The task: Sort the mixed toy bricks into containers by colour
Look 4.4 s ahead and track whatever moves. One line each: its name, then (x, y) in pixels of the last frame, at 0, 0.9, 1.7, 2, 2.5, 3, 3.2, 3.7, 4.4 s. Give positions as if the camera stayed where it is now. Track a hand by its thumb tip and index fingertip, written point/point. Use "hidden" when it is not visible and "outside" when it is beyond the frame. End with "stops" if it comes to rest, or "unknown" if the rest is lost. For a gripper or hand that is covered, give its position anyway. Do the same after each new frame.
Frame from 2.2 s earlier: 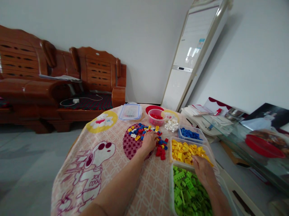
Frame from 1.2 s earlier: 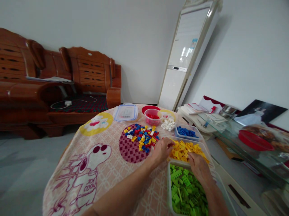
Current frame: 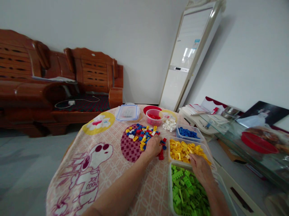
left hand: (160, 145)/(162, 143) (168, 145)/(171, 143) (153, 141)/(155, 140) (154, 142)/(155, 141) (156, 143)/(157, 140) (163, 142)/(165, 141) (171, 148)/(173, 148) (155, 136)/(157, 135) (159, 140)/(160, 139)

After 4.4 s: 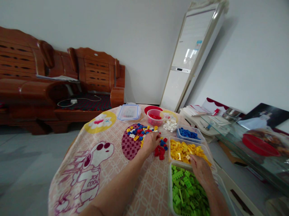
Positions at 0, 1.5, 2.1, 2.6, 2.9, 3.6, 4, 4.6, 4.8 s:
left hand: (159, 140)/(160, 139) (146, 138)/(150, 136) (155, 140)/(154, 140) (155, 138)/(155, 139) (167, 142)/(168, 140) (158, 139)/(158, 139) (157, 143)/(156, 143) (161, 142)/(161, 141) (167, 143)/(168, 143)

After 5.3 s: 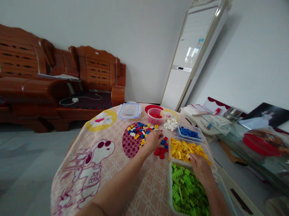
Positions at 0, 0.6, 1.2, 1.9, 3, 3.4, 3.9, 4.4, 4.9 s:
left hand: (161, 139)/(163, 137) (146, 137)/(146, 133) (155, 135)/(156, 134) (157, 139)/(160, 138) (172, 147)/(173, 146) (169, 144)/(171, 141) (143, 141)/(143, 140) (151, 138)/(153, 138) (170, 145)/(173, 144)

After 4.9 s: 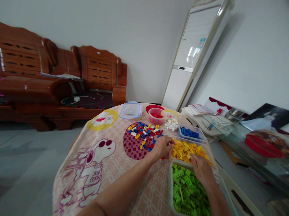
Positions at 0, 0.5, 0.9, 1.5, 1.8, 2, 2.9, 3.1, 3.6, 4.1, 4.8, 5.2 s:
yellow toy brick: (142, 147) (142, 147) (142, 147) (142, 147) (142, 147) (142, 147) (150, 134) (152, 131) (182, 152) hidden hidden hidden
yellow toy brick: (144, 143) (144, 143) (151, 143) (166, 144) (174, 145) hidden hidden hidden hidden hidden hidden hidden
left hand: (170, 145)/(174, 144) (144, 140)/(143, 140) (143, 143)/(144, 143) (160, 139)/(161, 139) (173, 148)/(175, 147) (170, 145)/(172, 144) (143, 141)/(146, 140) (151, 134)/(153, 134) (181, 157)/(185, 153) (148, 129)/(149, 124) (155, 142)/(156, 140) (136, 127)/(137, 122)

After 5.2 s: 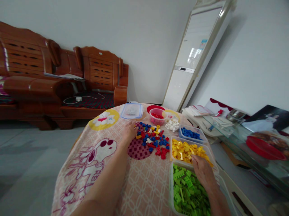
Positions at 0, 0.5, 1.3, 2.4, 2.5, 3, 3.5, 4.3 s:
yellow toy brick: hidden hidden hidden hidden hidden (155, 127) (180, 147) hidden
left hand: (138, 127)/(138, 122) (134, 129)/(136, 128) (148, 129)/(150, 129) (136, 132)/(136, 133) (136, 131)/(136, 133) (156, 131)/(155, 134) (178, 150)/(181, 146) (140, 137)/(143, 134)

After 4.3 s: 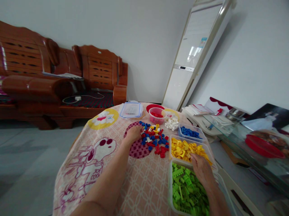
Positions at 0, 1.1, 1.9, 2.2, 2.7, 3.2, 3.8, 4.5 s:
green toy brick: hidden hidden hidden hidden hidden (149, 126) (188, 162) hidden
left hand: (139, 136)/(142, 133) (164, 138)/(167, 134) (143, 129)/(146, 124) (143, 131)/(146, 127) (145, 131)/(146, 127) (148, 129)/(149, 127) (186, 163)/(191, 161) (147, 130)/(148, 130)

